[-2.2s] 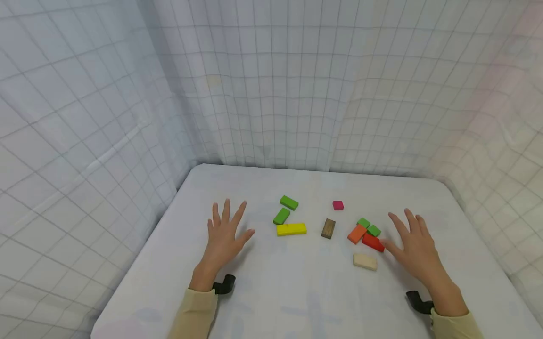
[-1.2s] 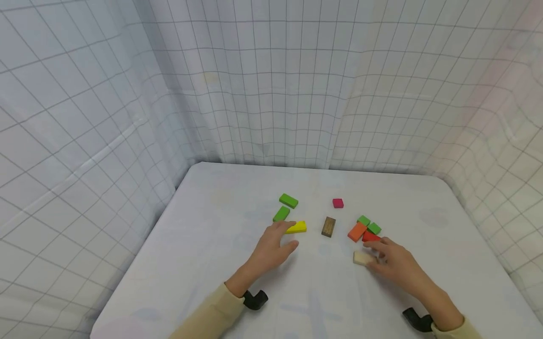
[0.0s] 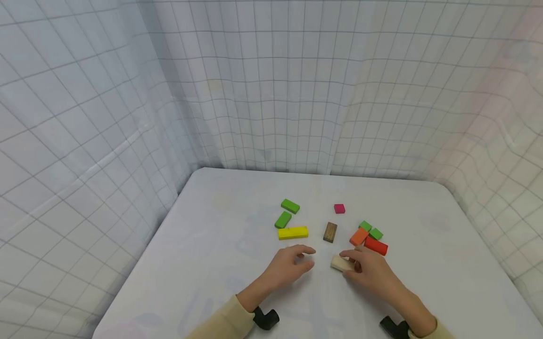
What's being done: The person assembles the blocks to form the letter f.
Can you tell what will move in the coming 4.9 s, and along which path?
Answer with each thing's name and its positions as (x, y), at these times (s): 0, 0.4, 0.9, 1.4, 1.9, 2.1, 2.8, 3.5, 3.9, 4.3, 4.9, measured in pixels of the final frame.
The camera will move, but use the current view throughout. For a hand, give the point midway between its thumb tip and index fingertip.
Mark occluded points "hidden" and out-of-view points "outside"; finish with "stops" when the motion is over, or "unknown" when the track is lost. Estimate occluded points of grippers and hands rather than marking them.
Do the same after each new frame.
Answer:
light wooden block: (342, 265) (330, 265) (324, 269) (320, 270) (317, 271) stops
left hand: (306, 257) (306, 261) (306, 265) (307, 272) (306, 271) (306, 271) (295, 244) (287, 230) (287, 231) (287, 234) (294, 227)
right hand: (333, 265) (320, 266) (314, 265) (311, 269) (308, 272) stops

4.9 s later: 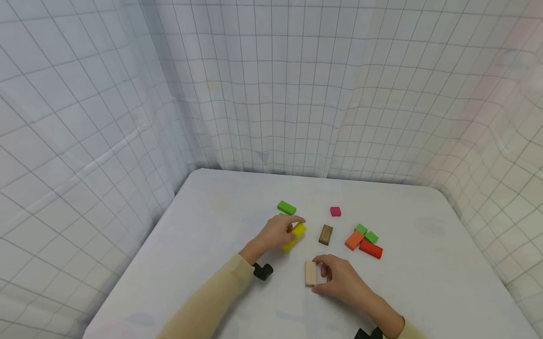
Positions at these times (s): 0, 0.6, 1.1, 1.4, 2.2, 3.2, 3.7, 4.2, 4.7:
long yellow block: (294, 237) (301, 240) (305, 243) (307, 246) (310, 247) stops
left hand: (291, 228) (294, 230) (295, 234) (297, 237) (301, 245) stops
right hand: (303, 276) (303, 275) (303, 276) (303, 275) (304, 276) (305, 276) (306, 277) (313, 250) (316, 233)

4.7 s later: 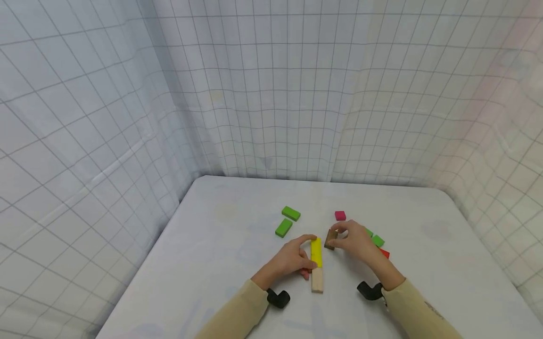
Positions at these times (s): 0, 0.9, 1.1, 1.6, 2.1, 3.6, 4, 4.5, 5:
dark brown wooden block: (331, 238) (331, 238) (331, 238) (328, 231) (321, 226) (316, 228) stops
left hand: (309, 251) (308, 263) (308, 266) (313, 277) (313, 276) (313, 276) (312, 276) (312, 276) (294, 240)
right hand: (321, 237) (320, 239) (320, 238) (317, 231) (311, 226) (306, 227) stops

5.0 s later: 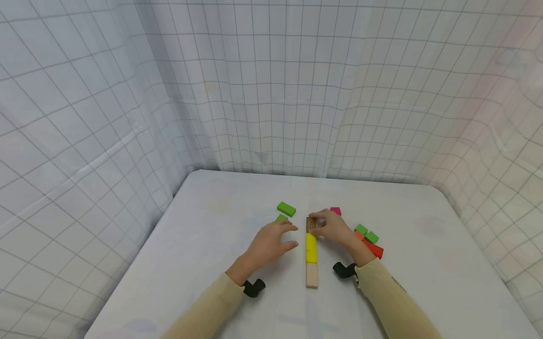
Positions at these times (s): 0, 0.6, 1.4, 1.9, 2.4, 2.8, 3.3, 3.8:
green rectangular block: (281, 218) (280, 222) (281, 222) (286, 219) (294, 220) (297, 221) stops
left hand: (288, 237) (275, 222) (270, 224) (276, 219) (284, 219) (288, 221) stops

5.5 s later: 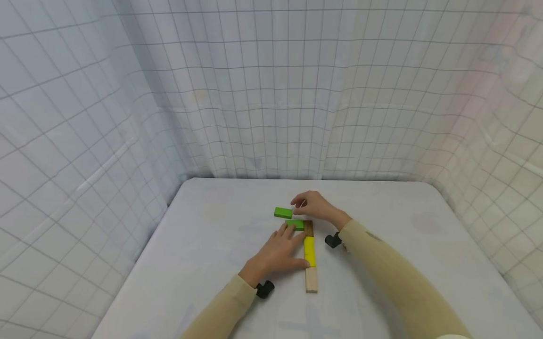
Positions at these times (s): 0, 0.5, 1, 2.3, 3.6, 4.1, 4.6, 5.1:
green rectangular block: (283, 213) (283, 213) (286, 212) (307, 208) (323, 225) stops
right hand: (283, 208) (279, 213) (281, 212) (303, 209) (318, 227) (318, 227) (319, 227) (323, 219)

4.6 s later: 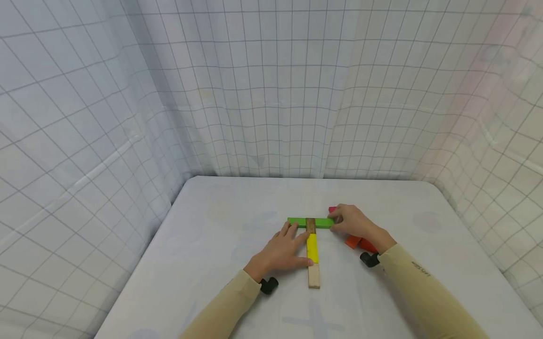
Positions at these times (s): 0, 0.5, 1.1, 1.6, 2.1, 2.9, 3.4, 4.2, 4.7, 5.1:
orange block: (353, 241) (353, 241) (353, 241) (354, 240) (354, 239) (350, 232) (346, 225) (337, 211) (328, 208) (319, 205)
right hand: (320, 224) (325, 216) (340, 221) (341, 235) (343, 242) (339, 235) (334, 227) (323, 212) (314, 208) (306, 206)

